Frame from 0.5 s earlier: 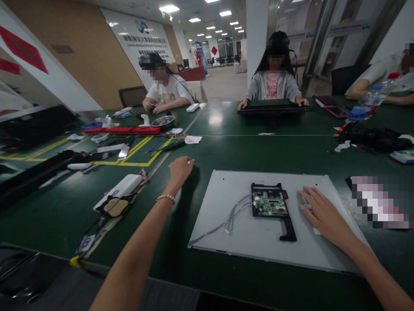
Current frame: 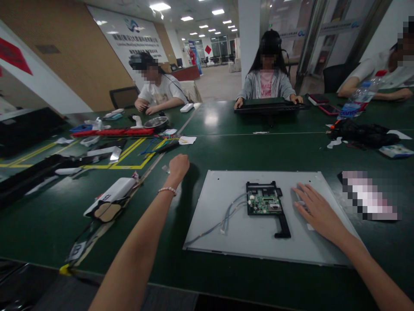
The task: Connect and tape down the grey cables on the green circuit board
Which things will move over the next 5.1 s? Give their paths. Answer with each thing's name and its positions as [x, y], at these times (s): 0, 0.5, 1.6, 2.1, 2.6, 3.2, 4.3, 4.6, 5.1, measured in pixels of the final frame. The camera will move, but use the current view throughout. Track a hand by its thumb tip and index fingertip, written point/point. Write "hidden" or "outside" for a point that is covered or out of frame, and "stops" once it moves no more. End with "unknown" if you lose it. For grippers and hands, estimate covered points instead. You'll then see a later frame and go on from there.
long strip of grey tape: [166, 168] [166, 168] [166, 168] [170, 169] [202, 174] [223, 190] stops
short piece of grey tape: hidden hidden [246, 174] [246, 174] [246, 174] [246, 174] [259, 172] [262, 176] [270, 183]
left hand: [188, 160]/[188, 162] [187, 161]/[187, 160] [212, 165]/[212, 158] [181, 172]/[180, 173] [199, 181]/[205, 176] [225, 185]/[226, 172] [223, 181]/[218, 167] [256, 212]/[250, 177] [259, 215]/[260, 180]
right hand: [297, 206]/[293, 190] [297, 205]/[293, 190] [298, 205]/[294, 191] [298, 205]/[294, 191] [298, 206]/[294, 190] [300, 205]/[295, 190] [262, 173]/[261, 175] [278, 182]/[274, 182] [276, 186]/[271, 185]

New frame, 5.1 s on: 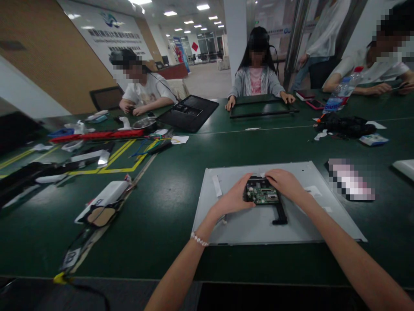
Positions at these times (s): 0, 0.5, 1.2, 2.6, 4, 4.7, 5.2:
long strip of grey tape: [217, 186] [217, 186] [217, 186] [217, 186] [228, 200] [227, 201] [227, 204]
bundle of grey cables: [224, 220] [224, 220] [224, 220] [224, 220] [224, 210] [230, 200] [230, 201]
left hand: [254, 205]/[253, 173] [254, 206]/[253, 174] [256, 207]/[254, 174] [222, 238]/[222, 223] [224, 218]/[226, 203] [221, 221]/[229, 207] [221, 223]/[231, 208]
right hand: [269, 178]/[264, 178] [268, 178]/[264, 178] [268, 179]/[263, 177] [316, 227]/[312, 210] [235, 204]/[224, 196] [236, 215]/[230, 217] [235, 220]/[231, 221]

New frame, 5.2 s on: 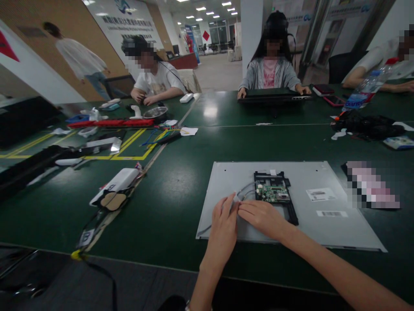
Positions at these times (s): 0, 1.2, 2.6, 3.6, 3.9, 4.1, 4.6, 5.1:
grey metal display panel: [279, 203] [279, 203] [259, 195] [221, 188] [213, 187] stops
green circuit board in black bracket: [272, 190] [272, 190] [272, 190] [272, 190] [272, 190] [272, 190] [199, 168] [194, 166]
long strip of grey tape: [235, 199] [232, 194] [177, 184] [177, 184] [177, 184] [177, 184] [177, 184] [165, 169]
bundle of grey cables: [241, 196] [242, 195] [165, 181] stops
left hand: [229, 217]/[239, 204] [241, 212]/[240, 199] [257, 231]/[253, 211] [215, 216]/[207, 201] [205, 213]/[197, 200] [206, 202]/[198, 189] [210, 179]/[202, 167] [189, 175]/[183, 165]
right hand: [244, 216]/[240, 216] [275, 226]/[262, 214] [305, 208]/[303, 191] [249, 201]/[248, 184] [239, 199]/[238, 183] [235, 199]/[235, 183] unknown

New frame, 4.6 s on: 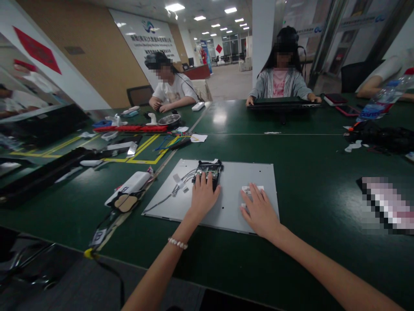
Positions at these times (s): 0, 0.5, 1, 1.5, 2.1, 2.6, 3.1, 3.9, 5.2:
grey metal display panel: [217, 194] [217, 194] [217, 194] [217, 194] [219, 199] [229, 205] [251, 213] [279, 215] [291, 220]
green circuit board in black bracket: [208, 175] [203, 174] [203, 174] [203, 174] [203, 174] [203, 174] [203, 174] [203, 174] [274, 197]
long strip of grey tape: [179, 182] [176, 176] [183, 158] [198, 156] stops
left hand: [218, 186]/[210, 173] [198, 181]/[193, 171] [182, 160]/[183, 159] [192, 162]/[190, 155] [169, 170]/[174, 170] [170, 174]/[177, 173] [185, 181]/[192, 177] [222, 191]/[218, 179] [264, 208]/[261, 173]

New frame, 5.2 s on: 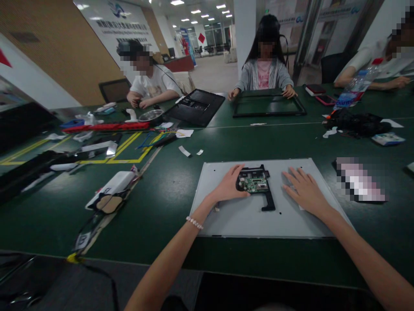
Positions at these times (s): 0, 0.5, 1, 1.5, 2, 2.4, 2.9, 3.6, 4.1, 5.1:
green circuit board in black bracket: [253, 182] [256, 187] [260, 189] [261, 191] [259, 189] [259, 189] stops
long strip of grey tape: [184, 151] [184, 151] [184, 151] [181, 150] [188, 149] [189, 149] [188, 153] [190, 148] [190, 151] [219, 170]
short piece of grey tape: [200, 152] [200, 152] [200, 152] [200, 152] [200, 152] [200, 152] [200, 152] [200, 152] [201, 153] [243, 174]
left hand: [248, 196]/[245, 164] [253, 199]/[247, 167] [256, 204]/[251, 170] [202, 156]/[200, 148] [200, 154]/[198, 152] [195, 154]/[196, 156] [194, 154]/[194, 149] [197, 155]/[199, 154] [195, 156]/[198, 158] [239, 180]/[242, 180]
right hand: [286, 188]/[283, 174] [286, 187]/[285, 173] [269, 198]/[264, 171] [272, 201]/[268, 175] [272, 201]/[270, 172] [272, 201]/[269, 172] [271, 200]/[269, 172] [272, 201]/[269, 172] [272, 201]/[268, 174] [248, 179]/[240, 175]

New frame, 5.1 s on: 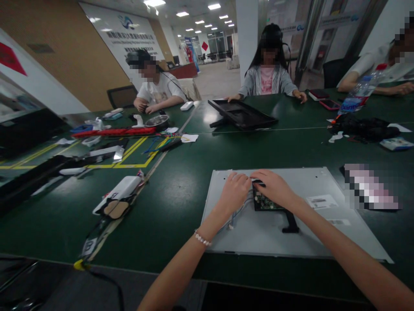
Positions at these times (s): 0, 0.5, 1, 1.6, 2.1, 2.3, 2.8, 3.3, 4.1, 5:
long strip of grey tape: [229, 174] [229, 174] [229, 174] [229, 174] [229, 174] [229, 174] [233, 181] [231, 193] [241, 210] [239, 202]
short piece of grey tape: [250, 179] [257, 181] [273, 176] stops
left hand: [247, 185]/[250, 185] [252, 185]/[256, 184] [265, 210]/[270, 196] [264, 210]/[270, 195] [266, 210]/[271, 194] [255, 191]/[261, 179] [231, 177]/[235, 170] [229, 186]/[230, 185] [232, 203]/[237, 193] [239, 211]/[241, 201]
right hand: [257, 184]/[248, 180] [263, 181]/[261, 182] [277, 177]/[273, 177] [276, 180]/[271, 180] [275, 181]/[271, 180] [279, 180]/[274, 177] [288, 184]/[279, 180] [280, 198]/[271, 189] [255, 225]/[242, 218] [250, 232]/[241, 219]

